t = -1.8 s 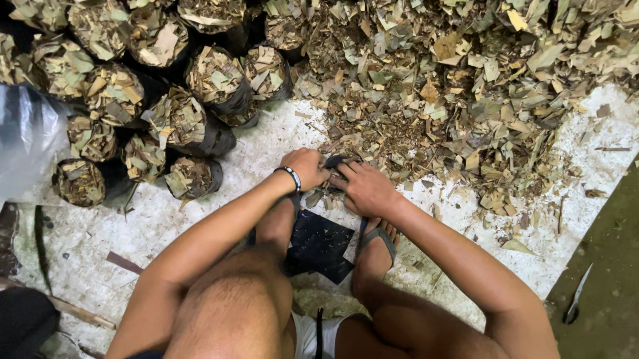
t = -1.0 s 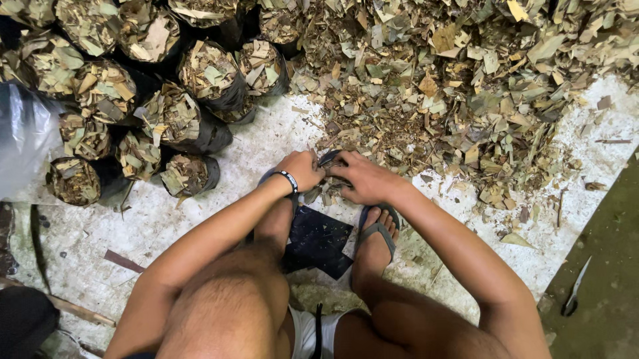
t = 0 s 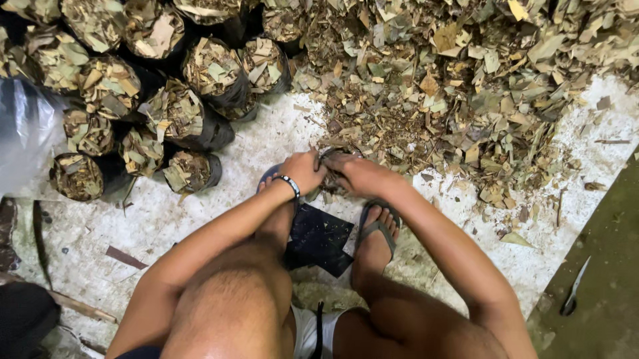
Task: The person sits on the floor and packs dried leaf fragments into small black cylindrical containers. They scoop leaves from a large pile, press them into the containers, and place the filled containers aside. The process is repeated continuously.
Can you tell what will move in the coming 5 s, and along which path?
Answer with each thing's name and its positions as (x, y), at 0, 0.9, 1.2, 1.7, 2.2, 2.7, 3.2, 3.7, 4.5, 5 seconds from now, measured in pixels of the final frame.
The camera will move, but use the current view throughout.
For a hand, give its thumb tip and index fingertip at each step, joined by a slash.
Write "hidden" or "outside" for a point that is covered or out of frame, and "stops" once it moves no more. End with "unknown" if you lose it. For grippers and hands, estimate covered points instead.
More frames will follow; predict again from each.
small black plastic planting bag: (336, 167) (341, 165) (343, 166) (335, 162) (336, 167) (347, 167) (344, 162) (351, 157) (338, 160) (337, 163)
handful of dried leaf fragments: hidden hidden hidden hidden hidden hidden (379, 138) (361, 140) (334, 151) hidden
left hand: (324, 171)/(312, 171) (331, 158)/(332, 151) (334, 159)/(333, 159) (324, 168)/(314, 169) (320, 172)/(314, 173) (341, 160)/(336, 144) (327, 184)/(326, 146) (340, 169)/(342, 136) (329, 158)/(327, 142) (324, 157)/(324, 147)
right hand: (341, 182)/(327, 163) (352, 182)/(333, 170) (340, 184)/(343, 184) (345, 170)/(344, 167) (336, 180)/(337, 178) (377, 156)/(374, 145) (380, 162)/(394, 114) (380, 151)/(361, 131) (357, 179)/(334, 149) (348, 182)/(337, 158)

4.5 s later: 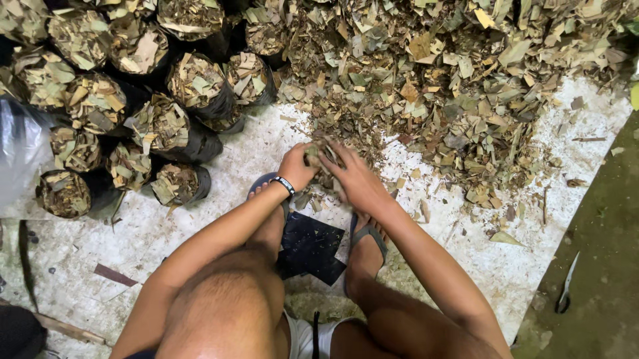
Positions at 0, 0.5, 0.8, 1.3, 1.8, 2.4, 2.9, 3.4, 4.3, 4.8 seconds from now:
left hand: (317, 164)/(315, 148) (312, 163)/(312, 154) (311, 162)/(313, 155) (322, 155)/(335, 148) (319, 135)/(319, 121) (325, 157)/(338, 151) (331, 155)/(340, 151) (334, 160)/(339, 158) (345, 157)/(350, 153) (347, 162)/(347, 162)
right hand: (345, 183)/(320, 154) (336, 187)/(324, 163) (342, 186)/(322, 165) (334, 187)/(325, 172) (340, 189)/(322, 167) (339, 190)/(324, 169) (341, 188)/(326, 169) (339, 191)/(325, 172) (350, 183)/(322, 172) (339, 191)/(321, 178)

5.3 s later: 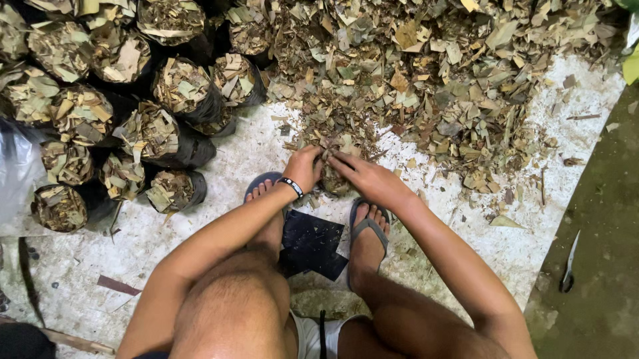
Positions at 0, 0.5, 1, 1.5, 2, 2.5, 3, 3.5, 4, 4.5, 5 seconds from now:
left hand: (318, 162)/(322, 152) (326, 161)/(329, 151) (323, 169)/(328, 153) (325, 162)/(329, 150) (325, 163)/(336, 153) (334, 152)/(342, 146) (350, 168)/(354, 165) (345, 154)/(341, 158) (321, 159)/(324, 142) (318, 166)/(321, 157) (315, 164)/(318, 154)
right hand: (358, 180)/(333, 159) (344, 199)/(332, 184) (338, 188)/(334, 177) (333, 200)/(329, 176) (328, 199)/(329, 180) (330, 207)/(329, 179) (330, 209)/(330, 184) (332, 212)/(328, 182) (331, 209)/(327, 179) (330, 210)/(332, 184) (331, 207)/(334, 183)

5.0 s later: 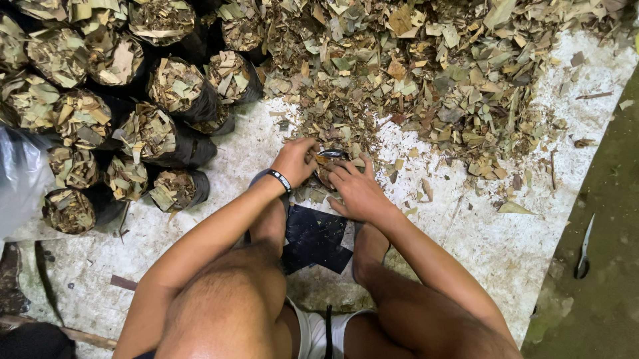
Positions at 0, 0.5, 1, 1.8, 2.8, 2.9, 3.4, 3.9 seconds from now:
left hand: (313, 159)/(317, 148) (320, 166)/(320, 155) (316, 166)/(308, 164) (316, 159)/(314, 156) (319, 180)/(314, 184) (321, 186)/(315, 189) (325, 182)/(319, 182) (337, 187)/(335, 199)
right hand: (331, 201)/(333, 177) (334, 199)/(334, 178) (326, 192)/(331, 172) (327, 187)/(326, 175) (328, 191)/(325, 177) (329, 191)/(325, 177) (330, 183)/(329, 173) (340, 187)/(328, 165)

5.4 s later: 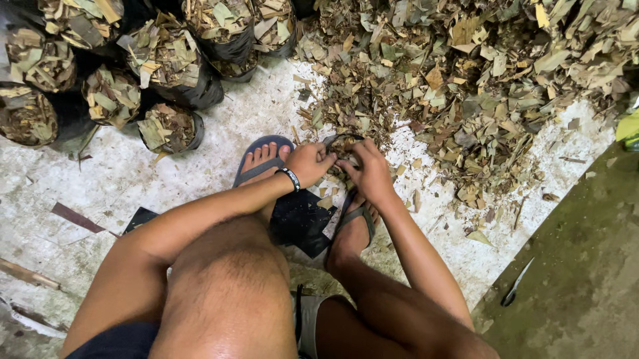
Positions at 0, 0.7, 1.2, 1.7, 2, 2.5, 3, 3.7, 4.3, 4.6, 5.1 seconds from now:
small black plastic planting bag: (342, 156) (340, 158) (338, 158) (334, 159) (335, 161) (347, 159) (348, 166) (350, 166) (347, 171) stops
left hand: (333, 157)/(321, 161) (327, 154)/(322, 158) (326, 157)/(321, 160) (324, 158)/(320, 157) (326, 156)/(319, 157) (333, 164)/(344, 138) (345, 169)/(351, 162) (346, 176)/(340, 174) (346, 168)/(348, 169) (345, 164)/(345, 167) (342, 170)/(349, 169)
right hand: (340, 164)/(349, 149) (353, 169)/(346, 156) (346, 172)/(332, 152) (339, 182)/(331, 159) (337, 176)/(336, 167) (364, 163)/(372, 140) (362, 172)/(359, 155) (363, 175)/(363, 179) (359, 180)/(359, 185) (349, 191)/(354, 190) (419, 170)/(418, 166)

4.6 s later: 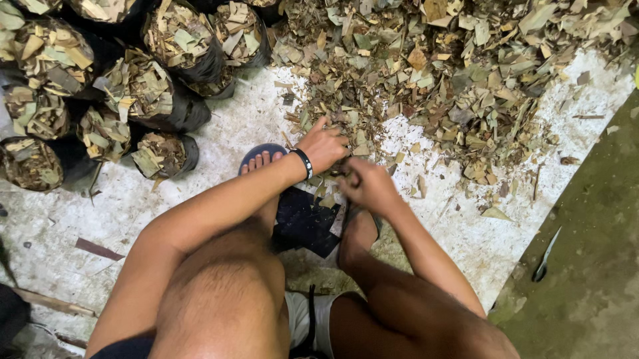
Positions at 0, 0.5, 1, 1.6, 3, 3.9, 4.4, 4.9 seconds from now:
small black plastic planting bag: (335, 162) (337, 159) (338, 159) (335, 154) (323, 147) (325, 150) stops
left hand: (336, 154)/(336, 157) (334, 160)/(341, 159) (333, 163)/(331, 162) (335, 173)/(331, 169) (314, 135)/(320, 131) (316, 131)/(316, 128) (306, 132)/(310, 126) (309, 156)/(302, 155)
right hand: (342, 181)/(347, 179) (410, 148)/(409, 144) (348, 168)/(350, 172) (352, 166)/(344, 164) (313, 182)/(323, 145) (314, 183)/(321, 140) (321, 168)/(318, 146) (320, 163)/(326, 142)

